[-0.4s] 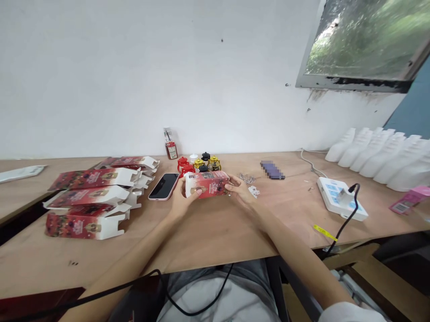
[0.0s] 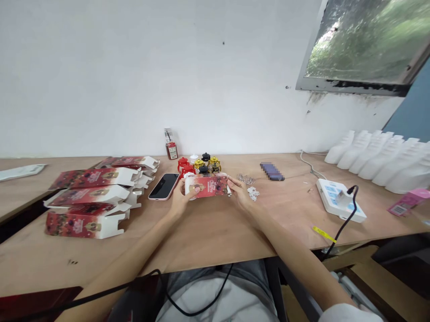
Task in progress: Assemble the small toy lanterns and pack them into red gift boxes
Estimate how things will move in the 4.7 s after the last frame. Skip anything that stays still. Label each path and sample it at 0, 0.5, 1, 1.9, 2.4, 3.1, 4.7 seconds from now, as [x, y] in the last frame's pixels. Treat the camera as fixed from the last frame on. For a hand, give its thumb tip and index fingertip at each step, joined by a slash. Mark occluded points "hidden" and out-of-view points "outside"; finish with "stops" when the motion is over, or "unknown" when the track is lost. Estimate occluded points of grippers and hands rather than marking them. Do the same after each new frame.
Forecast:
red gift box: [207, 186] [203, 183] [203, 184] [210, 183] [209, 188] [160, 158] [223, 178]
bronze toy lantern: hidden hidden hidden hidden hidden [222, 172] [210, 194]
left hand: [200, 189]/[193, 181] [195, 185]/[191, 181] [194, 185]/[190, 180] [205, 200]/[192, 181] [207, 203]/[194, 181] [151, 170]/[160, 167] [211, 184]/[205, 176]
right hand: [226, 182]/[222, 177] [233, 175]/[229, 170] [227, 182]/[228, 190] [228, 181]/[228, 180] [231, 180]/[230, 177] [235, 159]/[238, 163] [212, 186]/[211, 180]

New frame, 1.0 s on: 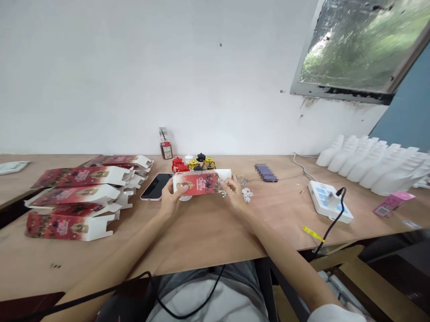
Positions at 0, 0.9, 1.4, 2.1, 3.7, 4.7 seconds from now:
red gift box: [197, 183] [204, 183] [203, 187] [153, 157] [217, 177] [234, 166]
bronze toy lantern: hidden hidden hidden [217, 171] [204, 194] [204, 189]
left hand: [188, 185]/[184, 179] [199, 200]/[186, 180] [201, 203]/[188, 180] [143, 169]/[153, 166] [205, 184]/[199, 176] [209, 186]/[210, 169]
right hand: [221, 182]/[223, 189] [223, 181]/[222, 180] [226, 180]/[225, 177] [230, 159]/[232, 163] [206, 186]/[206, 180] [232, 166]/[222, 165]

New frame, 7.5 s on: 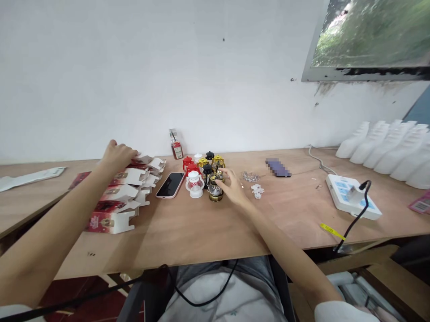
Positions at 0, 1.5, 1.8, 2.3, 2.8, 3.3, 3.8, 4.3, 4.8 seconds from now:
bronze toy lantern: [215, 187] [207, 178] [211, 176] [217, 184] [215, 184] [216, 186] [217, 186] [217, 185] [218, 191]
right hand: [218, 180]/[218, 170] [217, 182]/[217, 183] [236, 167]/[233, 172] [235, 165]/[233, 178] [234, 168]/[236, 182] [229, 171]/[227, 183] [232, 168]/[232, 183] [238, 164]/[236, 180] [279, 162]/[272, 169]

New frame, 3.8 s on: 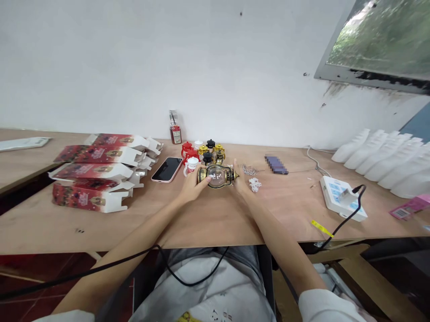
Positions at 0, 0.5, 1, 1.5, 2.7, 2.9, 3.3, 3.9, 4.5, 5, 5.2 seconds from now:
bronze toy lantern: [216, 175] [216, 174] [217, 180] [217, 180] [208, 178] stops
left hand: [210, 177]/[206, 172] [210, 178]/[204, 171] [211, 183]/[207, 173] [212, 184]/[208, 173] [211, 185]/[210, 174] [210, 185]/[210, 171] stops
right hand: [234, 158]/[231, 174] [240, 155]/[235, 172] [280, 159]/[271, 164] [253, 162]/[251, 165] [211, 176]/[212, 178] [223, 166]/[222, 169] [234, 164]/[234, 166] [216, 175]/[214, 177] [216, 179]/[212, 181] stops

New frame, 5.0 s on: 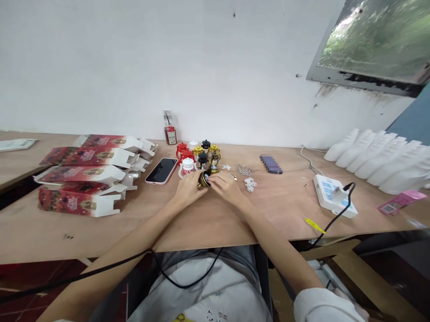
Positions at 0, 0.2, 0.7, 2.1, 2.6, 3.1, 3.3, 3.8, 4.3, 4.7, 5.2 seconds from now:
right hand: [210, 182]/[207, 182] [209, 182]/[207, 182] [210, 182]/[207, 183] [216, 172]/[214, 175] [250, 177]/[250, 177] [246, 176]/[243, 175] [245, 175]/[242, 175] [219, 174]/[218, 176] [213, 181]/[210, 183] stops

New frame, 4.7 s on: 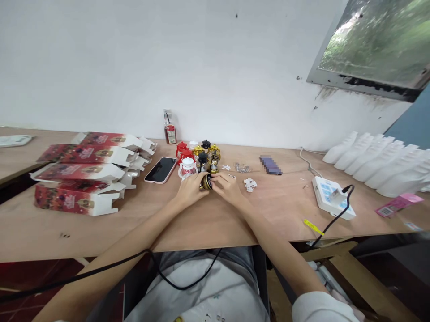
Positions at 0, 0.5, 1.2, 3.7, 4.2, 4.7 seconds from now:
bronze toy lantern: [206, 182] [206, 182] [206, 179] [211, 170] stops
left hand: [206, 189]/[208, 174] [206, 190]/[209, 175] [206, 188]/[207, 172] [215, 186]/[225, 178] [210, 194]/[223, 188] [207, 184]/[208, 178]
right hand: [213, 182]/[210, 183] [214, 182]/[211, 183] [217, 177]/[219, 178] [232, 172]/[231, 170] [221, 178]/[225, 172] [225, 175]/[223, 174]

